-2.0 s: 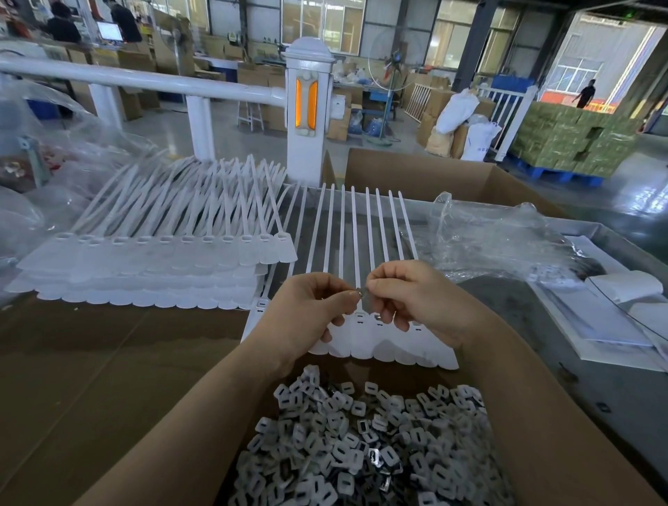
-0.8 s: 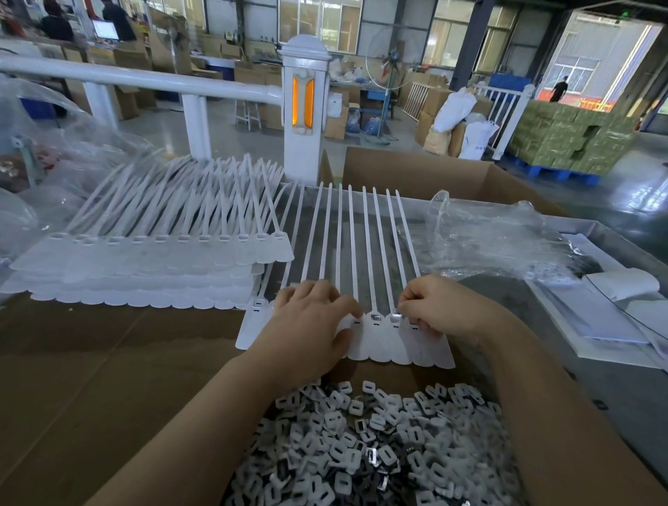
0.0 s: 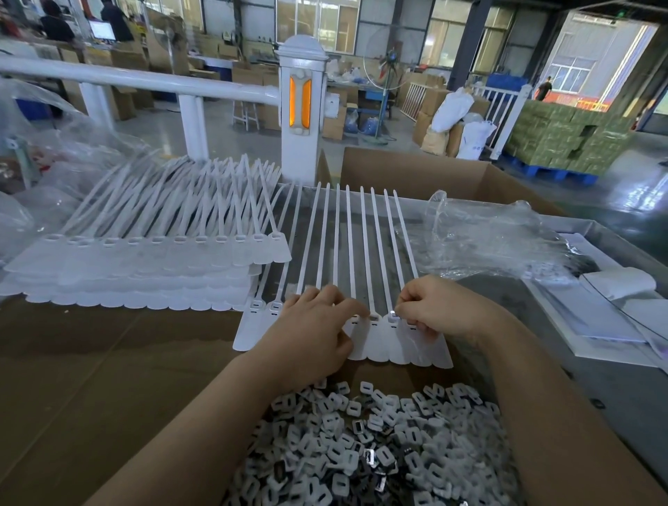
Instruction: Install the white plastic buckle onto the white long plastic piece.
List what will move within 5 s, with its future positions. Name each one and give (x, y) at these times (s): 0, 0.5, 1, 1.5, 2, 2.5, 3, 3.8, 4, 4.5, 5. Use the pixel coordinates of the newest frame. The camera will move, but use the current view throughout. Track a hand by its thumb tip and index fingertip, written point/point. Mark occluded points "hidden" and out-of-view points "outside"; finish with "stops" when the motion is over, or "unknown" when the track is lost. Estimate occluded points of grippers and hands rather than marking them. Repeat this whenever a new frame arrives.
small metal clip: hidden hidden hidden hidden hidden (375, 365) (366, 337) (365, 315) (365, 312) (417, 311) (415, 317)
left hand: (349, 329)/(374, 304) (347, 327)/(372, 303) (346, 327)/(372, 304) (381, 396)/(377, 378) (383, 409)/(378, 386) (379, 361)/(377, 365) (366, 331)/(352, 321) (358, 314)/(352, 297) (360, 312)/(351, 294) (370, 333)/(375, 312) (368, 333)/(372, 310)
right hand: (397, 306)/(398, 316) (390, 312)/(396, 322) (397, 312)/(396, 313) (393, 310)/(396, 312) (394, 311)/(397, 315) (394, 306)/(395, 309) (370, 338)/(366, 336) (371, 304)/(369, 311) (368, 303)/(365, 307) (421, 312)/(416, 312) (420, 322)/(416, 321)

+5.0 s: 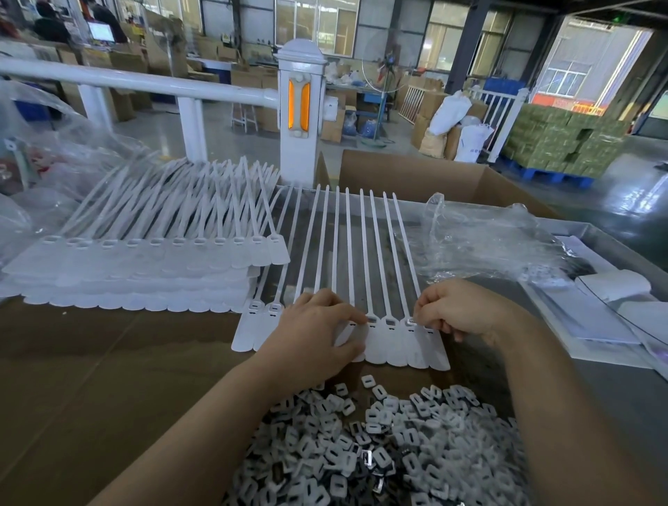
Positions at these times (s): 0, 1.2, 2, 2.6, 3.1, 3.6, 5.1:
white plastic seal tie strip: (343, 284) (343, 284) (342, 283) (344, 283) (344, 283) (344, 283) (325, 284)
small metal clip: (413, 319) (409, 323) (407, 323) (397, 323) stops
left hand: (366, 334)/(371, 312) (363, 339)/(368, 317) (363, 341)/(368, 317) (382, 406)/(382, 383) (384, 381)/(377, 380) (369, 346)/(374, 348) (369, 354)/(370, 353)
right hand: (418, 324)/(414, 323) (413, 321)/(413, 320) (416, 327)/(408, 322) (413, 311)/(411, 316) (403, 300)/(406, 311) (387, 308)/(389, 310) (397, 316)/(412, 319)

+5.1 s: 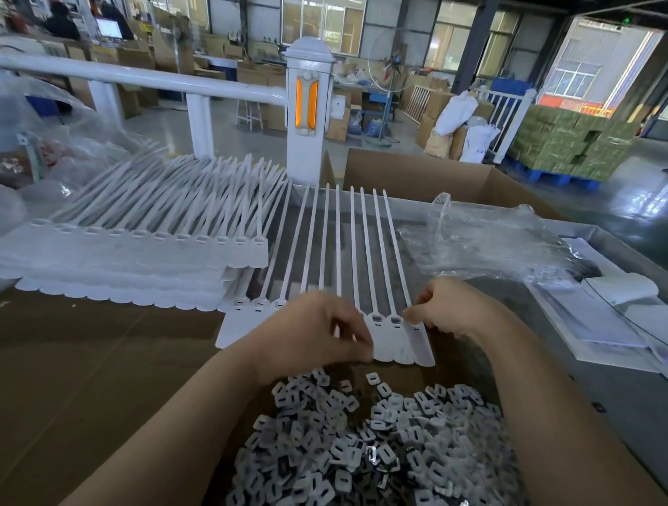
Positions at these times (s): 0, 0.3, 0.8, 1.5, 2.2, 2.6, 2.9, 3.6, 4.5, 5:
small metal clip: hidden hidden hidden hidden (371, 311) (367, 307) (401, 284) (412, 308) (415, 319) (414, 320)
left hand: (375, 352)/(376, 350) (376, 404)/(372, 389) (350, 316)/(357, 318) (354, 316)/(358, 321) (355, 318)/(365, 309) (364, 303)/(366, 306) (383, 299)/(377, 301) (415, 305)/(400, 311) (410, 306)/(405, 315) (409, 307)/(404, 318)
right hand: (401, 315)/(416, 318) (398, 294)/(411, 310) (364, 389)/(367, 384) (353, 423)/(367, 416) (372, 309)/(370, 310) (368, 308)/(365, 312) (403, 286)/(398, 287) (411, 309)/(408, 310) (417, 315)/(419, 319) (418, 320)/(422, 324)

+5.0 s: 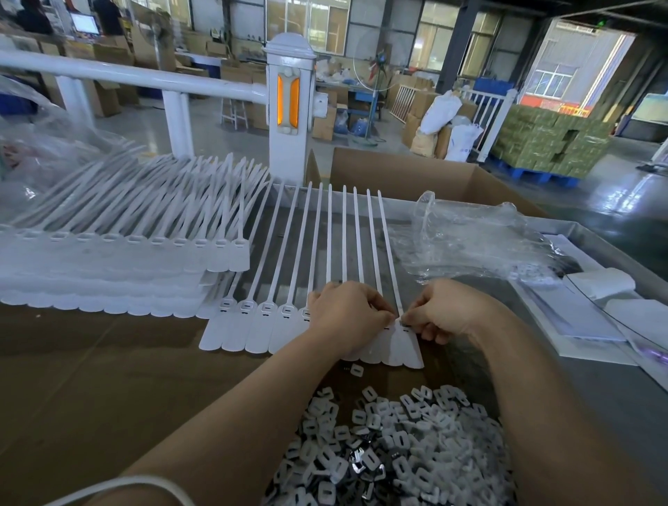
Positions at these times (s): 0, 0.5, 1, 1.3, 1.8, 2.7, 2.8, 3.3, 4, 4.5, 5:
white plastic buckle: hidden hidden hidden hidden hidden hidden hidden (307, 395) (334, 283) (331, 286) (332, 293)
left hand: (394, 308)/(389, 319) (393, 307)/(388, 316) (394, 308)/(388, 318) (392, 306)/(387, 316) (394, 304)/(388, 314) (336, 280)/(344, 285) (324, 288)/(332, 292) (306, 283)/(314, 288) (322, 277)/(324, 278) (327, 291)/(321, 278) (331, 295)/(325, 278)
right hand: (404, 321)/(408, 325) (405, 324)/(408, 324) (406, 322)/(403, 318) (405, 320)/(400, 316) (407, 320)/(401, 317) (317, 371)/(305, 369) (301, 380)/(285, 376) (301, 395)/(298, 388) (334, 287)/(339, 284) (333, 293)/(334, 282) (334, 283)/(334, 289)

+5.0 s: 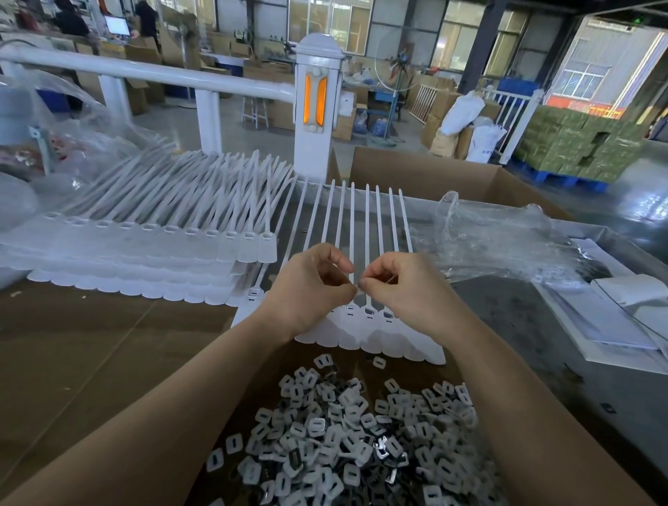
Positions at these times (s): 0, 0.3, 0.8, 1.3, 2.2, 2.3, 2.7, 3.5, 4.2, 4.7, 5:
white plastic buckle: (357, 287) (371, 302) (369, 307) (368, 310) hidden hidden hidden hidden hidden hidden hidden
white plastic buckle: (379, 363) (379, 363) (379, 363) (379, 363) (383, 321) (383, 317) (385, 300) (384, 311) (387, 316) hidden hidden
left hand: (356, 289)/(350, 272) (352, 303)/(360, 296) (353, 306)/(363, 300) (355, 303)/(375, 299) (358, 312)/(365, 309) (357, 313)/(365, 310) (355, 308)/(378, 305) (356, 309)/(377, 305) (355, 314)/(400, 297) (349, 325)/(359, 322) (342, 299)/(371, 291)
right hand: (359, 278)/(359, 283) (375, 291)/(379, 304) (375, 298)/(385, 309) (366, 306)/(375, 317) (371, 369)/(386, 353) (376, 365)/(389, 350) (383, 297)/(383, 296) (386, 304)/(378, 307) (395, 301)/(389, 301) (326, 361)/(317, 356) (324, 364)/(319, 351)

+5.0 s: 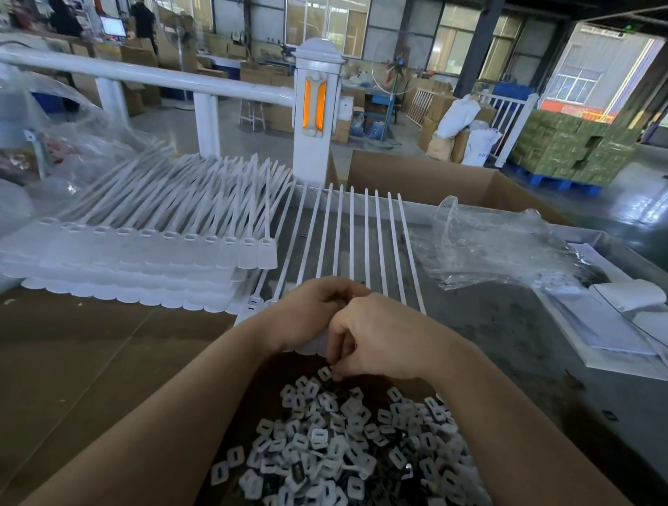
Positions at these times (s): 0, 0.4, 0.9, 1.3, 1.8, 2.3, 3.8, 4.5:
white plastic buckle: hidden (337, 381) (366, 294) (382, 296) (408, 321) (406, 322) hidden hidden
white plastic buckle: (325, 373) (325, 373) (325, 373) (325, 373) hidden hidden (323, 374) (369, 292)
left hand: (343, 305)/(372, 298) (350, 303)/(371, 297) (365, 296)/(366, 305) (370, 305)/(373, 307) (382, 332)/(407, 317) (382, 330)/(408, 318) (354, 296)/(377, 280) (367, 289)/(373, 288)
right hand: (326, 373)/(320, 359) (327, 376)/(330, 371) (369, 290)/(363, 290) (382, 289)/(380, 289) (405, 310)/(399, 315) (402, 320)/(403, 319) (319, 377)/(315, 370) (367, 298)/(368, 290)

